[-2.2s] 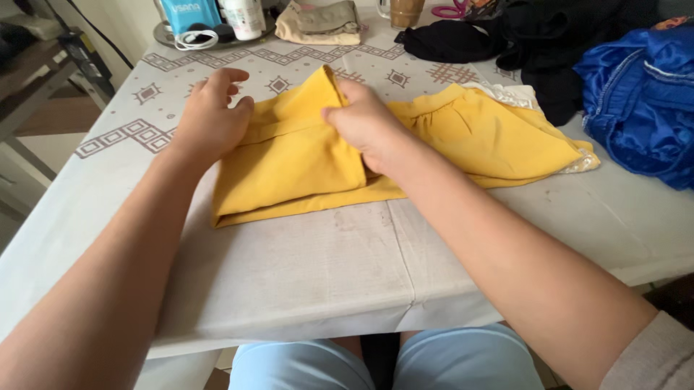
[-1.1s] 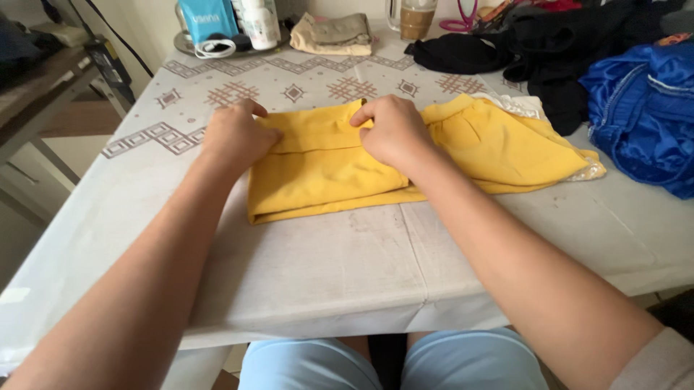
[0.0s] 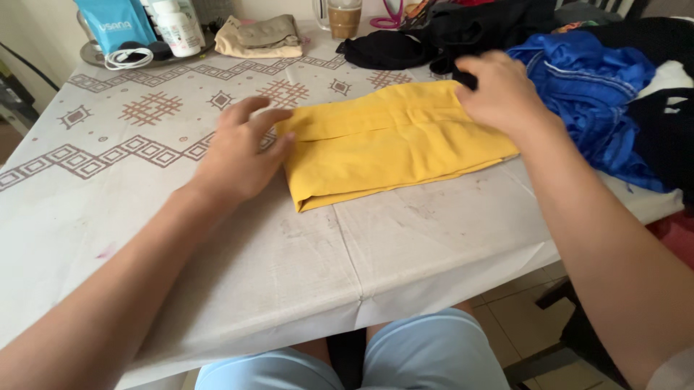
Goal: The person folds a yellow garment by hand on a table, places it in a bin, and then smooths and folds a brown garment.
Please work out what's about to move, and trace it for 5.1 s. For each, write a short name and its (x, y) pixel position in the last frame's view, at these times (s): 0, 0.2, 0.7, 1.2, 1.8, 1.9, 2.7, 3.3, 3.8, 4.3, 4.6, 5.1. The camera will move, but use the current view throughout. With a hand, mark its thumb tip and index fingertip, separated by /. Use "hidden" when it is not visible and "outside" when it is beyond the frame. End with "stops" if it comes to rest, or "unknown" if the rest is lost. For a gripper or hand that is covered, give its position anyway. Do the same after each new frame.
yellow garment with white lace collar: (396, 139) (387, 146) (385, 149) (394, 146) (344, 147) (299, 157) (254, 178) (239, 180) (197, 183) (211, 186) (206, 188) (216, 186)
left hand: (289, 138)/(286, 114) (334, 141)/(322, 118) (327, 150)/(306, 124) (315, 144)/(270, 149) (248, 117)/(248, 120) (194, 123)/(206, 129) (242, 137)/(239, 129) (301, 144)/(300, 122) (216, 84)/(264, 85) (257, 110)/(282, 114) (256, 135)/(275, 131) (220, 49)/(299, 45)
right hand: (458, 90)/(463, 65) (402, 100)/(401, 74) (406, 121)/(411, 97) (451, 106)/(455, 79) (406, 128)/(408, 112) (366, 136)/(371, 118) (333, 138)/(346, 108) (340, 150)/(359, 110) (261, 133)/(242, 78) (253, 125)/(263, 60) (276, 126)/(285, 72) (361, 87)/(370, 78)

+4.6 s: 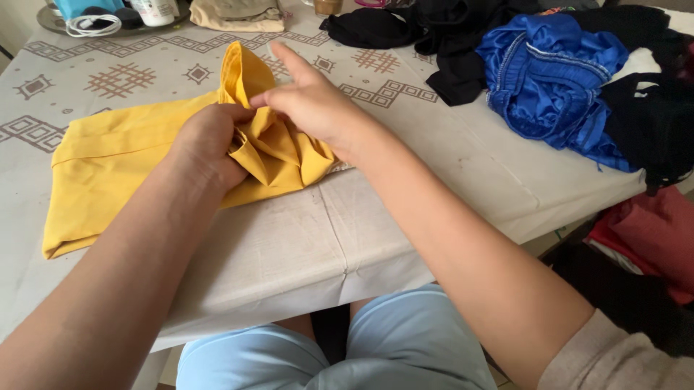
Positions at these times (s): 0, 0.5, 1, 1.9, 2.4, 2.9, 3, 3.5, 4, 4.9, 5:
yellow garment with white lace collar: (193, 160) (203, 161) (238, 155) (314, 136) (306, 126) (307, 135) (305, 135) (302, 131) (298, 126) (360, 115) (362, 112)
left hand: (246, 108)/(265, 106) (215, 7)/(296, 13) (117, 149)/(55, 126) (338, 89)/(335, 68) (260, 107)/(239, 73) (276, 126)/(217, 99) (277, 128)/(217, 100) (268, 106)/(227, 111) (287, 104)/(267, 113) (379, 108)/(376, 79) (367, 95)/(366, 51)
right hand: (268, 98)/(278, 43) (355, 63)/(363, 56) (258, 120)/(261, 77) (366, 67)/(326, 78) (350, 105)/(334, 66) (355, 122)/(335, 101) (344, 114)/(338, 99) (345, 121)/(336, 99) (339, 116)/(331, 115) (378, 65)/(348, 71) (393, 75)/(359, 72)

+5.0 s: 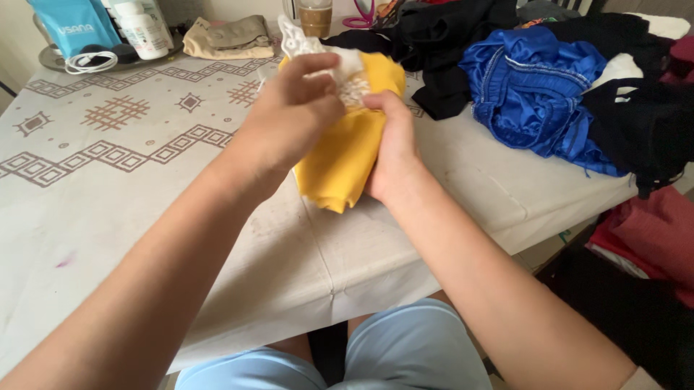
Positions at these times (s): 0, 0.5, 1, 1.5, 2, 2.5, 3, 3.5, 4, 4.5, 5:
yellow garment with white lace collar: (342, 128) (371, 92) (461, 68) (631, 53) outside outside outside outside outside (668, 260) (668, 260)
left hand: (342, 112)/(340, 70) (306, 80)/(296, 111) (425, 54)/(456, 61) (588, 17)/(608, 19) outside outside outside outside outside outside (549, 44)/(572, 28)
right hand: (368, 91)/(338, 90) (428, 91)/(389, 73) (530, 41)/(478, 23) outside outside outside outside outside outside outside (618, 45)/(625, 26)

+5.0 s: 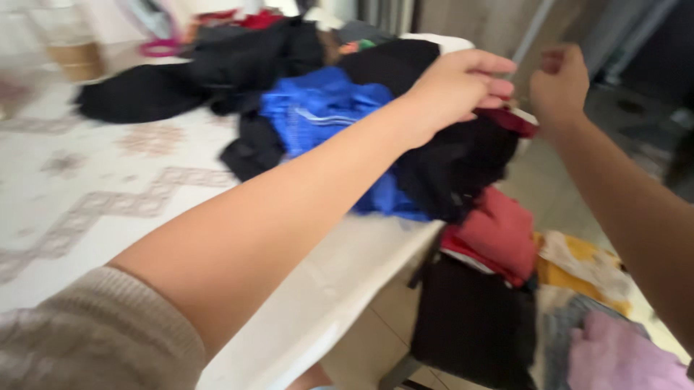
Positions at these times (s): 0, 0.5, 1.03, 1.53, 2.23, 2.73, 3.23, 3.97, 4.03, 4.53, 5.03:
brown garment: (329, 48) (368, 35) (407, 23) outside (265, 125) (146, 154) (161, 154) (107, 173) (105, 176) (108, 186) (63, 185)
left hand: (484, 90)/(506, 71) (305, 68)/(325, 48) (280, 75)/(299, 59) (250, 60)/(272, 48) (120, 66)/(149, 65) outside outside outside outside outside outside
right hand: (544, 75)/(550, 54) (351, 54)/(369, 25) (386, 11)/(387, 22) outside (198, 111)/(179, 102) (241, 190)/(232, 152) (218, 138)/(217, 119) (251, 153)/(245, 143) (252, 156)/(245, 145) (218, 185)/(226, 186) (193, 215)/(189, 179)

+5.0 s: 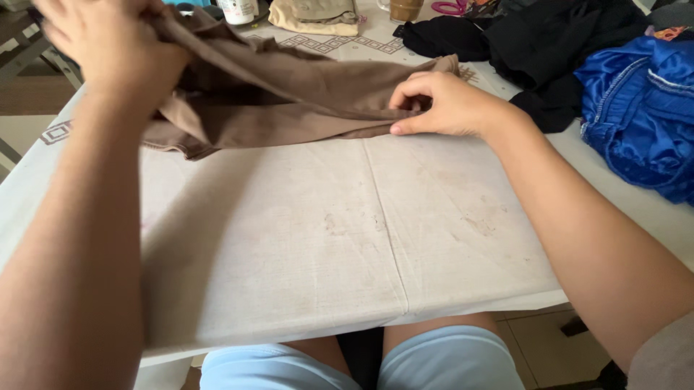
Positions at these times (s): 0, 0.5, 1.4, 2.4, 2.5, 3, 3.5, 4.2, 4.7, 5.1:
brown garment: (298, 95) (298, 104) (303, 83) (315, 93) (316, 93) (302, 95) (319, 95) (322, 97) (316, 104) (315, 106)
left hand: (176, 53)/(168, 24) (152, 65)/(126, 36) (211, 9)/outside (220, 78)/(205, 52) (208, 72)/(196, 53) (233, 41)/(244, 17) (276, 52)/(274, 43) (238, 80)/(232, 36) (279, 107)/(281, 90) (288, 118)/(283, 102)
right hand: (395, 137)/(396, 108) (457, 98)/(461, 85) (489, 31)/outside (412, 31)/(415, 25) (414, 25)/(417, 4) (312, 95)/(298, 54) (339, 80)/(345, 75) (394, 46)/(381, 27) (344, 95)/(325, 93) (337, 115)/(329, 88)

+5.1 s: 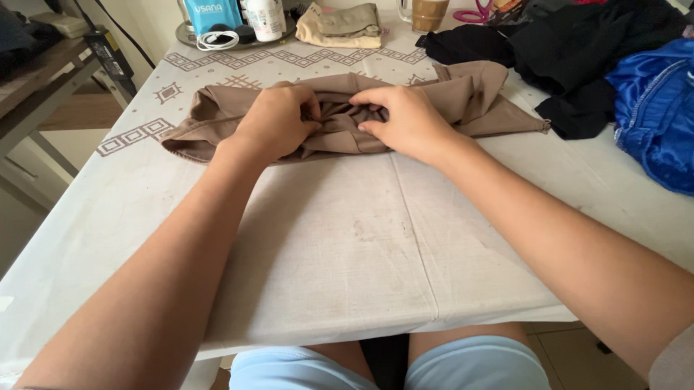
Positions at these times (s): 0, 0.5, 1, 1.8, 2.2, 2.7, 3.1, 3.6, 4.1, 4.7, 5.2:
brown garment: (342, 116) (342, 112) (352, 116) (350, 112) (356, 114) (361, 112) (343, 113) (344, 107) (336, 107) (347, 114) (350, 117)
left hand: (316, 128)/(311, 113) (319, 63)/(302, 51) (350, 98)/(332, 80) (316, 55)/(315, 47) (345, 85)/(347, 70) (374, 132)/(346, 101) (330, 63)/(324, 65) (306, 40)/(301, 32) (279, 30)/(273, 28) (307, 81)/(325, 57) (339, 104)/(341, 89)
right hand: (363, 125)/(356, 99) (378, 97)/(373, 79) (390, 76)/(389, 69) (383, 65)/(373, 62) (383, 63)/(376, 46) (385, 81)/(385, 44) (362, 104)/(367, 54) (398, 86)/(385, 62) (398, 89)/(386, 65) (397, 88)/(384, 63) (391, 93)/(387, 84)

